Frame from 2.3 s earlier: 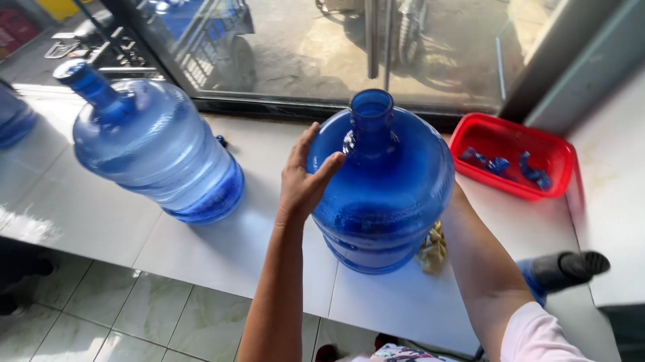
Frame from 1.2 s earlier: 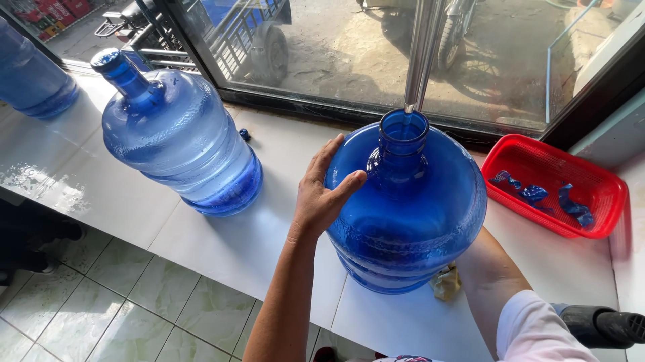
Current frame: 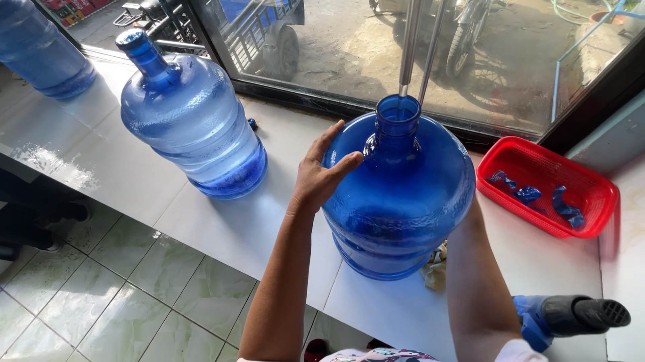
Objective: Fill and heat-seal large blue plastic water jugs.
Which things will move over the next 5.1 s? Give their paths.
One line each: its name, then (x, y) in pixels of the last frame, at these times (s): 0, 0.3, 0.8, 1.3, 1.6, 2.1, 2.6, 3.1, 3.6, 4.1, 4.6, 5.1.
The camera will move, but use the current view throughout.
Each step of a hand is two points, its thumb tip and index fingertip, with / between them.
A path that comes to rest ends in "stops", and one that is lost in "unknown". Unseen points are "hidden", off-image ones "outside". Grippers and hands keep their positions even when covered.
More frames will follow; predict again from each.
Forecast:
sealed large blue water jug: (193, 125) (193, 125) (193, 125) (193, 125) (216, 119) (201, 119) (136, 144) (71, 90) (69, 55) (84, 39) (97, 39) (106, 80)
left hand: (361, 156)/(341, 121) (356, 148)/(336, 120) (256, 169)/(235, 142) (139, 147)/(109, 130) (120, 132)/(106, 115) (70, 112)/(80, 91) outside outside outside outside outside (52, 97)/(50, 82)
right hand: (453, 156)/(447, 152) (508, 157)/(509, 144) (274, 190)/(275, 171) (205, 116)/(219, 99) (254, 75)/(240, 76) (207, 109)/(225, 97) (121, 156)/(147, 142) (48, 89)/(75, 74) (2, 36)/(5, 17) (2, 17)/(9, 3) (9, 19)/outside (70, 107)/(80, 89)

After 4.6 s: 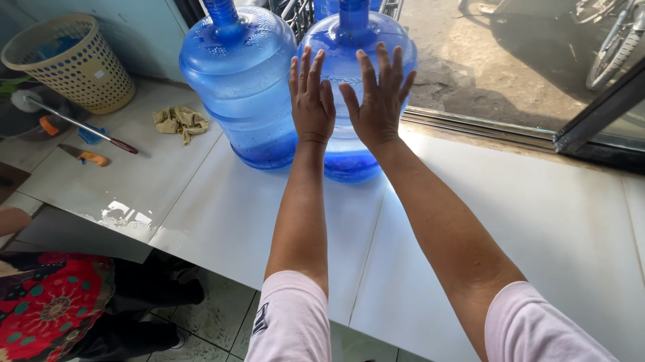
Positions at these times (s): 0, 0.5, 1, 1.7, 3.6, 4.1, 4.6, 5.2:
sealed large blue water jug: (353, 90) (374, 123) stops
left hand: (324, 79)/(320, 52) (470, 227)/(481, 205) outside unknown
right hand: (341, 85)/(361, 52) (471, 233)/(490, 204) outside unknown

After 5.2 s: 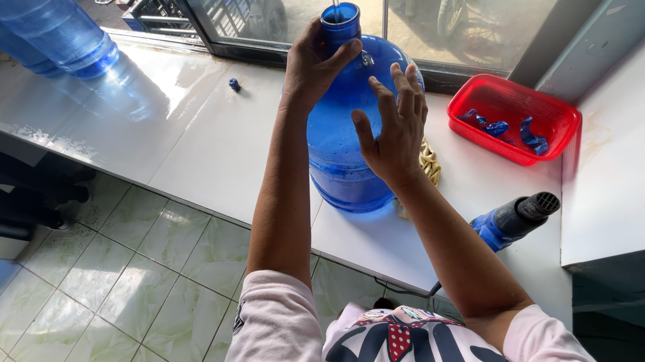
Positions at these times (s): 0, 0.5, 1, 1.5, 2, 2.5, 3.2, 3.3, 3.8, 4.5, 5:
right hand: (355, 111)/(374, 79) (439, 77)/(435, 71) (382, 85)/(377, 81) (386, 114)/(381, 110) (406, 124)/(401, 118) (397, 122)/(390, 115) (379, 79)/(371, 73) (380, 79)/(371, 71) (379, 76)/(371, 67) (368, 78)/(360, 69) (354, 107)/(347, 99)

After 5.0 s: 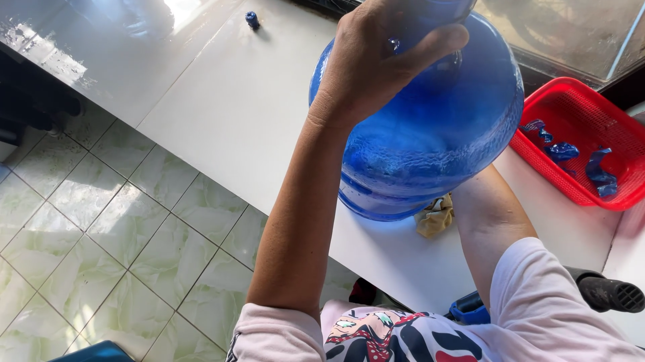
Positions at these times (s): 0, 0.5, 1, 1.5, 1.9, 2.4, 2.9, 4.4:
left hand: (453, 40)/(441, 6) (450, 36)/outside (454, 47)/outside (456, 39)/outside (456, 47)/outside (455, 59)/(444, 7) (464, 58)/(455, 6) (452, 64)/(456, 15)
right hand: (404, 108)/(397, 92) (463, 119)/(457, 102) (525, 111)/(519, 90) (506, 101)/(497, 80) (454, 32)/(442, 9) (457, 71)/(443, 49) (454, 100)/(436, 86) (459, 95)/(446, 84)

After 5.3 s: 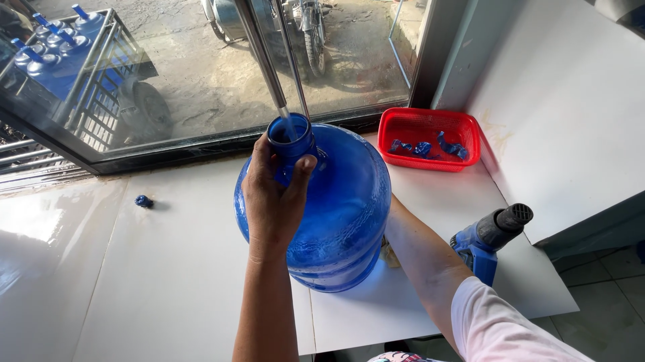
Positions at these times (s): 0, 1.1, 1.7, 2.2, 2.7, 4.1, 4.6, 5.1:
left hand: (312, 155)/(287, 130) (311, 156)/(285, 128) (313, 157)/(287, 129) (308, 158)/(284, 132) (309, 159)/(281, 129) (298, 163)/(270, 129) (305, 184)/(269, 158) (299, 182)/(283, 155)
right hand: (378, 188)/(362, 186) (392, 195)/(372, 192) (398, 196)/(377, 194) (402, 193)/(380, 191) (363, 159)/(341, 158) (341, 181)/(367, 144) (344, 175)/(363, 140) (352, 166)/(371, 132)

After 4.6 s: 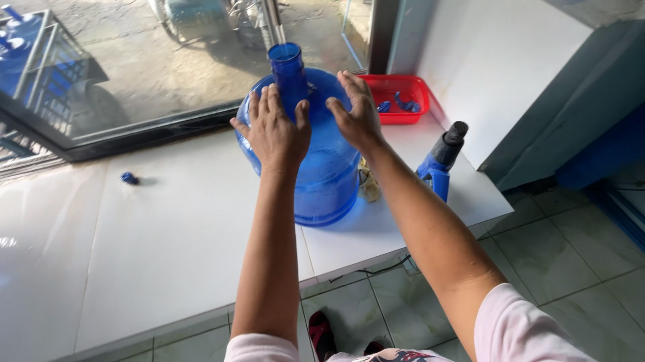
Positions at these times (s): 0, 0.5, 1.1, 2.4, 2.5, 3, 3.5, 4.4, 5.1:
round blue jug cap: hidden hidden outside outside outside outside outside outside (207, 214)
left hand: (302, 103)/(270, 84) (296, 104)/(281, 83) (295, 100)/(290, 91) (186, 233)/(174, 217) (128, 273)/(112, 257) outside outside outside (191, 212)/(204, 206)
right hand: (330, 99)/(342, 72) (336, 94)/(348, 67) (340, 86)/(344, 97) (193, 243)/(191, 208) (138, 277)/(128, 244) outside outside outside (192, 213)/(191, 202)

